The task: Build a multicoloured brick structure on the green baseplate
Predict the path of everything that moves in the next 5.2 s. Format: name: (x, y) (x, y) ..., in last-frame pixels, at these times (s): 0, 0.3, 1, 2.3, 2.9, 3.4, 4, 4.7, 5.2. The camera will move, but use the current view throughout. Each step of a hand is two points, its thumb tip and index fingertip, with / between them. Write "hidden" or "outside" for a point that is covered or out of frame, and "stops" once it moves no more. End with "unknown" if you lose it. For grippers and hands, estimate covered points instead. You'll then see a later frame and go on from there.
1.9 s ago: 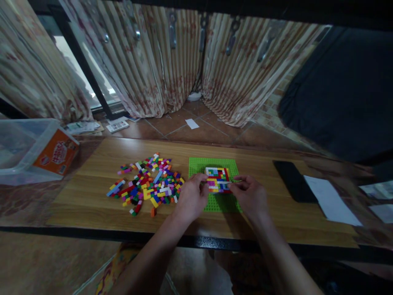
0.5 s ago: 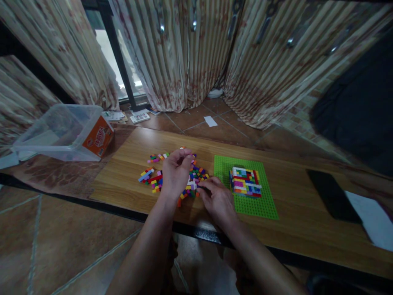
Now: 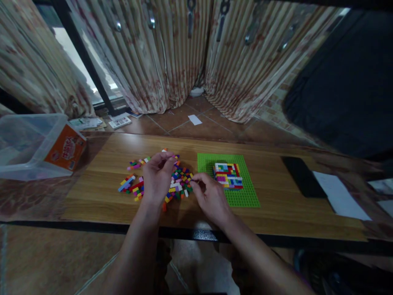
long pale lilac brick: (205, 179) (220, 173) (236, 178) (233, 178) (234, 177) (236, 176) (235, 177) (237, 177) (234, 176)
left hand: (176, 158)/(175, 155) (181, 159)/(180, 156) (203, 168)/(205, 165) (199, 169)/(204, 168) (236, 191)/(235, 168) (236, 183)/(235, 167) (235, 184)/(235, 167) (235, 182)/(238, 165) (231, 182)/(235, 164)
right hand: (193, 183)/(190, 183) (223, 177)/(218, 171) (242, 184)/(238, 182) (239, 180)/(239, 181) (239, 180)/(240, 181) (242, 177)/(239, 183) (242, 181)/(237, 184) stops

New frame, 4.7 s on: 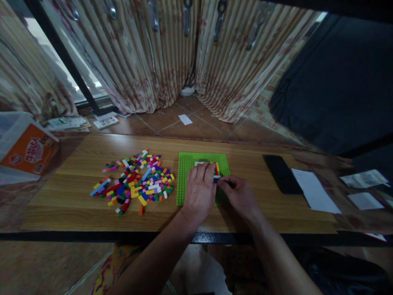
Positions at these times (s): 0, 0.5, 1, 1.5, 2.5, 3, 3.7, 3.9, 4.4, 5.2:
small white brick: (165, 195) (165, 195) (165, 195) (165, 195) (163, 197) (178, 181) (196, 174) (198, 173) (200, 175) (213, 182)
left hand: (213, 182)/(216, 166) (210, 183)/(214, 164) (209, 185)/(211, 165) (191, 177)/(196, 160) (138, 158)/(136, 154) (177, 179)/(178, 185) (199, 177)/(199, 180) (202, 178)/(201, 180) (202, 180)/(203, 185) (192, 176)/(192, 182)
right hand: (219, 181)/(215, 185) (218, 180)/(214, 184) (215, 179)/(213, 183) (222, 173)/(222, 179) (164, 201)/(166, 202) (180, 184)/(179, 185) (200, 176)/(200, 172) (202, 175)/(198, 174) (203, 175)/(199, 178) (213, 184)/(211, 186)

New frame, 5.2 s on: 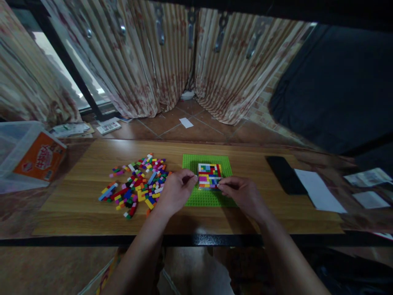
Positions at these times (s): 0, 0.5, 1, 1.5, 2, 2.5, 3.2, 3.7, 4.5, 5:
small white brick: (219, 184) (216, 185) (217, 185) (217, 185) (206, 181) (225, 178) (218, 184) (218, 182) (218, 184) (219, 187)
left hand: (198, 178)/(197, 184) (199, 181)/(199, 186) (201, 182)/(201, 187) (200, 182)/(200, 187) (205, 184)/(208, 186) (201, 177)/(202, 175) (203, 185)/(201, 173) (203, 185)/(200, 173) (204, 186)/(201, 174) (211, 183)/(198, 169)
right hand: (218, 186)/(216, 188) (217, 186)/(216, 187) (216, 185)/(217, 185) (214, 183)/(218, 184) (212, 184)/(209, 181) (226, 179)/(223, 180) (218, 185)/(216, 187) (219, 185)/(218, 183) (218, 183)/(221, 182) (229, 172)/(228, 171)

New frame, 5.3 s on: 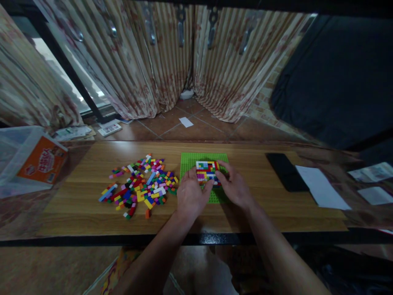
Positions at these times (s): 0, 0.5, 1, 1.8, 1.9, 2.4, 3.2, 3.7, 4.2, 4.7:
small dark green brick: (173, 191) (173, 191) (173, 191) (179, 186) (182, 185) (187, 183) (229, 177) stops
left hand: (211, 180)/(198, 169) (217, 183)/(204, 172) (153, 159)/(155, 155) (171, 177)/(174, 183) (178, 183)/(180, 189) (189, 183)/(188, 189) (196, 180)/(195, 183) (201, 180)/(199, 184) stops
right hand: (218, 171)/(217, 162) (226, 174)/(226, 170) (182, 195)/(178, 195) (176, 189)/(175, 186) (178, 188)/(176, 185) (189, 185)/(185, 183) (231, 174)/(228, 175) (226, 180)/(225, 179) (224, 179)/(226, 177) (225, 176)/(225, 177)

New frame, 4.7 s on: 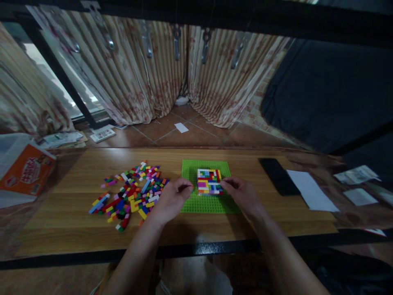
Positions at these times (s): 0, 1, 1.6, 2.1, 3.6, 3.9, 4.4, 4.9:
small dark green brick: (221, 183) (222, 179) (196, 197) (205, 186) (221, 187) (220, 187) (217, 187) (202, 190)
left hand: (194, 188)/(194, 192) (197, 189)/(197, 191) (199, 193)/(200, 193) (199, 192)/(199, 191) (199, 190)/(199, 192) (197, 190)/(198, 191) (199, 189)/(199, 191) (203, 191)/(202, 187)
right hand: (220, 182)/(220, 184) (224, 178)/(219, 179) (201, 195)/(192, 188) (208, 188)/(205, 185) (223, 188)/(221, 182) (221, 183)/(222, 184) (217, 185)/(219, 185) (203, 194)/(201, 190)

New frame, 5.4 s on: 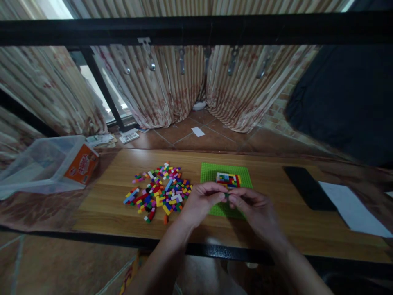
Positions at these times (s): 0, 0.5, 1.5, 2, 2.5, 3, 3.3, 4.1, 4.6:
small dark green brick: (227, 196) (251, 188) (242, 190) (242, 190) (239, 190) (231, 190) (226, 197) (228, 193) (251, 194)
left hand: (228, 195)/(228, 193) (213, 187)/(217, 188) (219, 191)/(219, 191) (218, 191)/(219, 191) (220, 192)/(223, 189) (226, 195)/(227, 186) (230, 198)/(230, 186) (230, 193)/(230, 187) (214, 187)/(213, 182)
right hand: (229, 196)/(227, 197) (252, 185)/(252, 184) (242, 191)/(243, 190) (242, 185)/(240, 189) (239, 186)/(239, 190) (237, 193)/(231, 189) (228, 198)/(223, 196) (226, 200)/(223, 198) (252, 195)/(250, 192)

